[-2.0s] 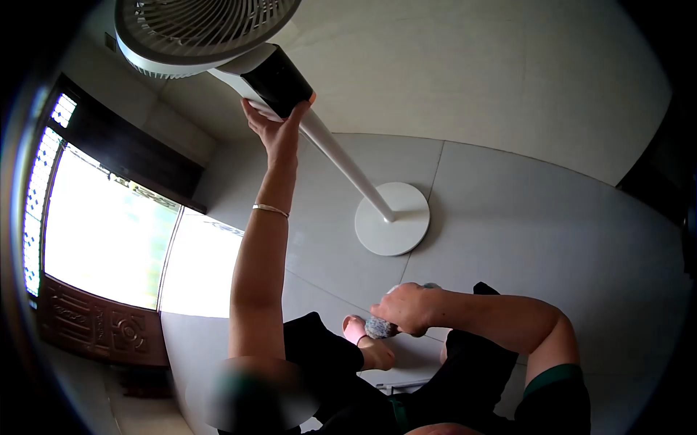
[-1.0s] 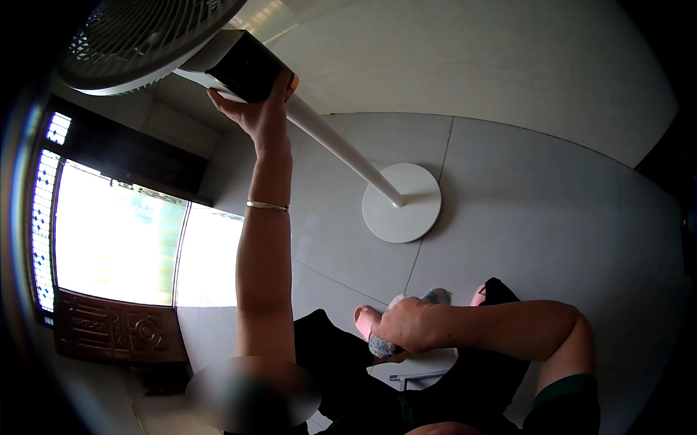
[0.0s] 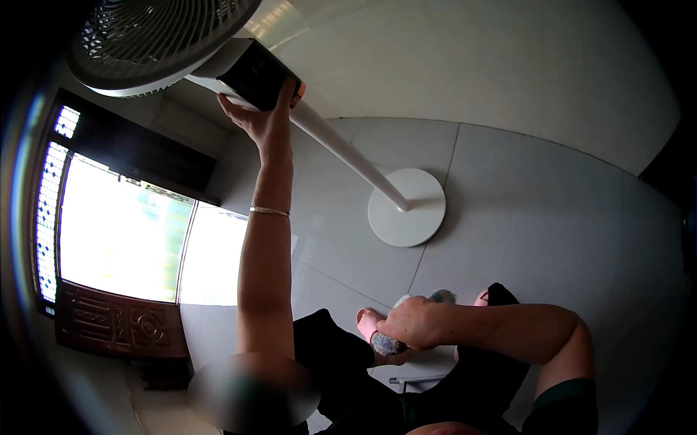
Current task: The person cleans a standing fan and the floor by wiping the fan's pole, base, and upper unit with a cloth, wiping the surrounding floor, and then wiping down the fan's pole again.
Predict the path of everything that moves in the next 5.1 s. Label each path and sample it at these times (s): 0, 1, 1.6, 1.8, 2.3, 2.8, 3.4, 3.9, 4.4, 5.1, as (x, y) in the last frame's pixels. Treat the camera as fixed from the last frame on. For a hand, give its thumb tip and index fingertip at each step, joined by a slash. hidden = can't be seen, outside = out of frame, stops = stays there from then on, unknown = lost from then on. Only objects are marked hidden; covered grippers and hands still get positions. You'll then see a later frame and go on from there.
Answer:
grey and blue cleaning cloth: (392, 338) (402, 329) (407, 322) (408, 320) (419, 309) (426, 270) (404, 213) (297, 148) (324, 144) (374, 191)
left hand: (295, 85)/(223, 95) (337, 286)/(340, 268) (336, 290)/(336, 279) (336, 289)/(337, 278) (342, 289)/(341, 278) (347, 312)/(350, 294) (329, 240)/(328, 222) (341, 174)/(335, 147) (335, 184)/(328, 150) (333, 165)/(336, 153)
right hand: (412, 338)/(399, 329) (414, 334)/(401, 321) (414, 327)/(403, 314) (415, 327)/(403, 312) (413, 317)/(401, 300) (404, 268)/(406, 237) (375, 193)/(393, 158) (282, 139)/(294, 107) (308, 143)/(319, 133) (356, 183)/(371, 164)

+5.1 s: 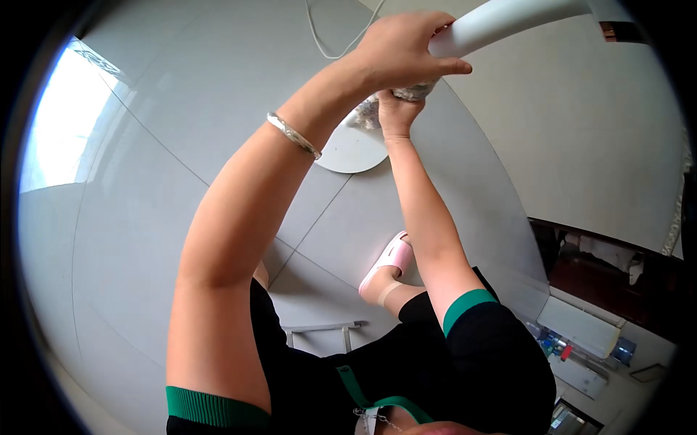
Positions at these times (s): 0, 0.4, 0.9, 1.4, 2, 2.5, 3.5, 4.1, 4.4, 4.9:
grey and blue cleaning cloth: (390, 100) (376, 111) (374, 126) (352, 151) (385, 131) (340, 117) (347, 75) (359, 148) (306, 94) (313, 101)
left hand: (466, 66)/(448, 40) (467, 58)/(460, 34) (468, 53)/(457, 31) (468, 52)/(455, 32) (463, 46)/(450, 30) (432, 1)/(443, 21) (311, 147)/(319, 131) (287, 149)/(293, 140) (243, 192)/(249, 183) (268, 222)/(271, 214)
right hand: (379, 75)/(406, 66) (356, 102)/(380, 92) (367, 128)/(381, 112) (350, 166)/(344, 144) (368, 138)/(382, 120) (300, 95)/(315, 77) (353, 89)/(349, 70) (348, 155)/(356, 139) (321, 87)/(312, 77) (316, 136)/(298, 119)

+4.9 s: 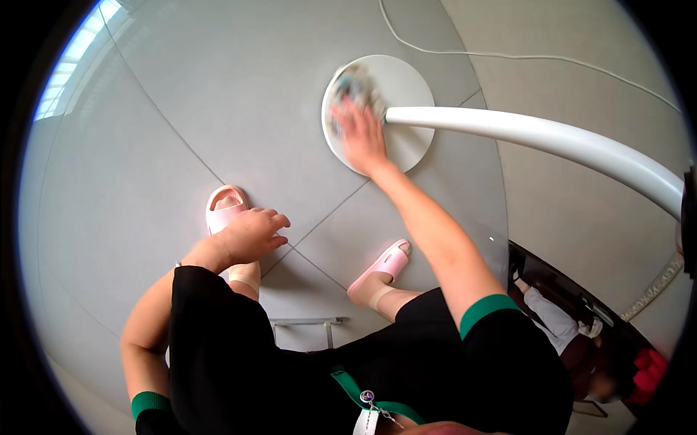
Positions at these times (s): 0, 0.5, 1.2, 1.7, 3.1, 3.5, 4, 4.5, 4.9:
grey and blue cleaning cloth: (355, 91) (451, 97) (322, 107) (431, 165) (628, 165) (560, 136) (408, 115) (465, 150) (626, 209)
left hand: (281, 240)/(283, 227) (272, 261)/(276, 253) (271, 261)/(275, 253) (270, 257)/(274, 252) (426, 137)/(465, 107) (427, 143)/(464, 105) (283, 263)/(299, 258) (278, 259)/(278, 255) (278, 257)/(279, 254)
right hand: (346, 133)/(332, 110) (446, 107)/(460, 88) (318, 116)/(317, 89) (431, 174)/(438, 153) (672, 182)/(674, 179) (585, 129)/(602, 138) (398, 113)/(412, 110) (497, 160)/(495, 135) (662, 230)/(666, 191)

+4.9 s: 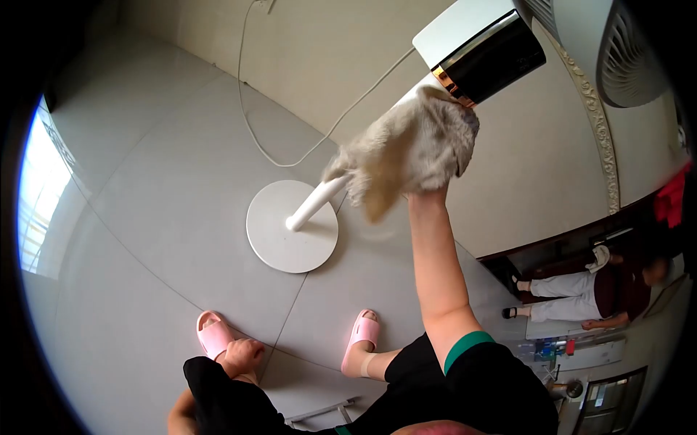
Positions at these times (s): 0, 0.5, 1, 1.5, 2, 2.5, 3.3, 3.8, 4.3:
grey and blue cleaning cloth: (408, 147) (370, 144) (314, 238) (227, 294) (345, 208) (355, 302) (405, 302) (442, 280) (435, 289)
left hand: (260, 353)/(261, 352) (259, 353)/(259, 350) (257, 353)/(259, 350) (257, 354)/(259, 350) (259, 354)/(261, 351) (264, 340)/(262, 323) (289, 356)/(280, 336) (302, 360)/(292, 341) unknown
right hand: (443, 120)/(437, 97) (365, 146)/(376, 131) (317, 228)/(323, 215) (250, 273)/(236, 269) (326, 233)/(323, 225) (371, 296)/(359, 281) (417, 294)/(411, 281) (483, 262)/(473, 252) (457, 264)/(445, 258)

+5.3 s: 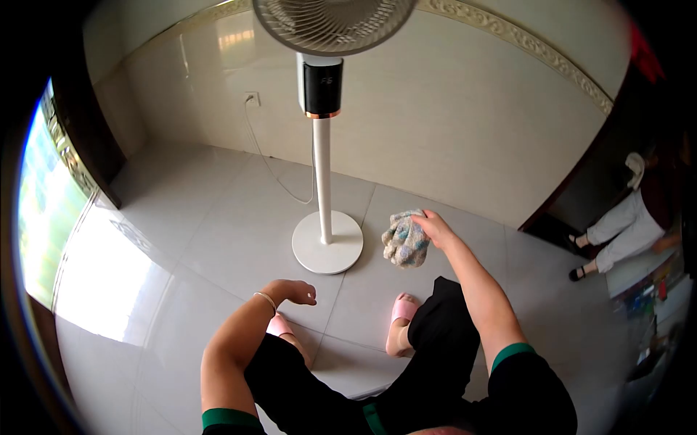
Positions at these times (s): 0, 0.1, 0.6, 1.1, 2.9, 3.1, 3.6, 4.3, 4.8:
grey and blue cleaning cloth: (405, 239) (405, 239) (405, 241) (404, 241) hidden (404, 241) (401, 239) (399, 239) (388, 245)
left hand: (314, 305)/(312, 300) (315, 305)/(313, 299) (314, 304)/(311, 299) (313, 304)/(311, 298) (314, 305)/(311, 299) (314, 305)/(312, 299) (323, 213)/(317, 199) (341, 150)/(330, 148) (342, 152)/(331, 149)

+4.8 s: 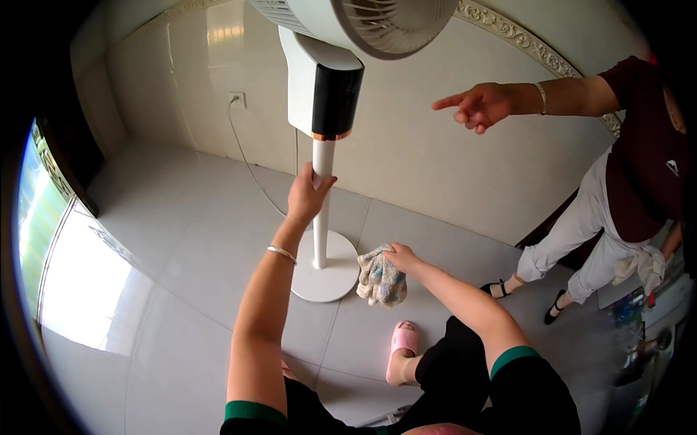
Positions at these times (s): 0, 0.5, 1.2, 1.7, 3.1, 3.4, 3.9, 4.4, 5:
grey and blue cleaning cloth: (381, 276) (344, 258) (337, 267) (354, 190) (289, 94) (285, 84) (330, 98) (353, 119) (322, 174)
left hand: (334, 178)/(320, 173) (330, 182)/(319, 167) (326, 180)/(318, 165) (325, 177)/(318, 168) (329, 184)/(315, 174) (329, 183)/(317, 173) (328, 186)/(318, 175) (324, 183)/(317, 169) (321, 186)/(316, 165)
right hand: (381, 253)/(383, 250) (336, 275)/(334, 256) (332, 280)/(327, 276) (351, 199)/(359, 187) (290, 124)/(281, 98) (282, 116)/(268, 81) (334, 113)/(354, 79) (378, 68)/(349, 72) (327, 141)/(305, 146)

